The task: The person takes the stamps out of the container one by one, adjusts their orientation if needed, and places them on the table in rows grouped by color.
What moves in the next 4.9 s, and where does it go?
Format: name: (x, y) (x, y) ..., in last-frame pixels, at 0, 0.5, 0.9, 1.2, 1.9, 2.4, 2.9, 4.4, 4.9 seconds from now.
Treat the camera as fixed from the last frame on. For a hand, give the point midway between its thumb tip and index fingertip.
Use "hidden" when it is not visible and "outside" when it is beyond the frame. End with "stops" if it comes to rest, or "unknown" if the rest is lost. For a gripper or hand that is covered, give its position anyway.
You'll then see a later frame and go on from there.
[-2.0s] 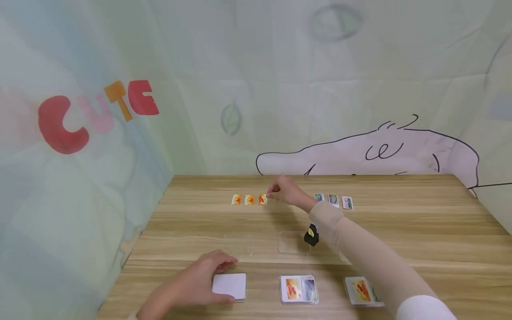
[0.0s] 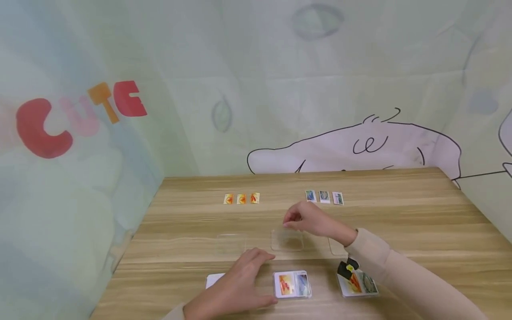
left hand: (267, 275) (272, 276) (274, 277) (274, 278) (276, 280) stops
right hand: (274, 225) (281, 234) (287, 242) (289, 248) (290, 257) (291, 263) (290, 267) (289, 272) (290, 272)

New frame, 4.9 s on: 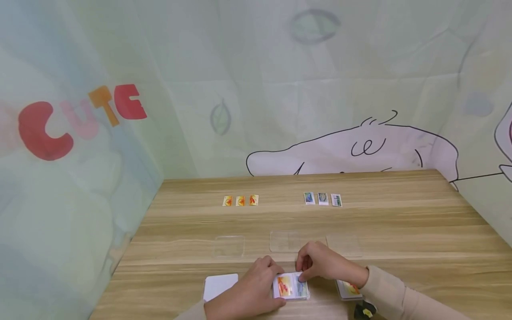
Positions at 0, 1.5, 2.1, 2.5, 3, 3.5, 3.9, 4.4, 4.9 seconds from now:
blue landscape stamp: (301, 285) (301, 283) (302, 282) (302, 280) (302, 277) (304, 273) (306, 268) (312, 262) (318, 256)
right hand: (288, 273) (288, 272) (288, 268) (288, 265) (289, 262) (292, 258) (294, 255) (300, 249) (308, 244)

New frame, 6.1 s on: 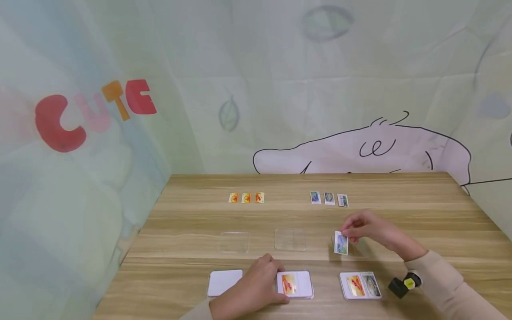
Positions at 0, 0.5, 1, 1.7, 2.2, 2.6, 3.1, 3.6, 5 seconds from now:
blue landscape stamp: (341, 243) (346, 241) (350, 238) (354, 235) (357, 232) (358, 229) (359, 222) (360, 218) (363, 210)
right hand: (331, 232) (335, 229) (339, 227) (343, 224) (347, 223) (348, 220) (349, 214) (350, 210) (352, 203)

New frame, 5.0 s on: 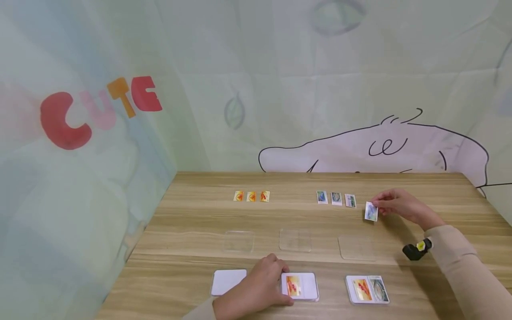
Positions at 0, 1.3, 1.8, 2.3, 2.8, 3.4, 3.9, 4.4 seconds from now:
blue landscape stamp: (371, 212) (370, 205) (369, 204) (367, 202) stops
right hand: (360, 203) (359, 197) (358, 195) (355, 194) stops

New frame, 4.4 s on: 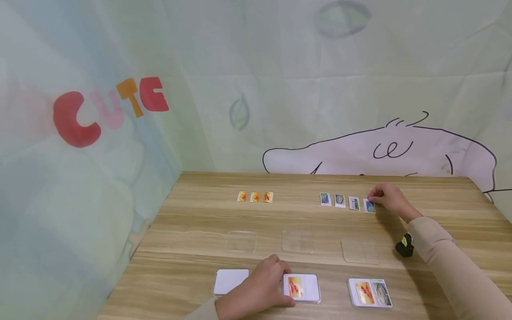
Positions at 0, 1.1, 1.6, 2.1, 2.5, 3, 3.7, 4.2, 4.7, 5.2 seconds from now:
right hand: (357, 198) (354, 197) (353, 198) (350, 200) (346, 203) (340, 207) (334, 210) (329, 212) (323, 216) (319, 220)

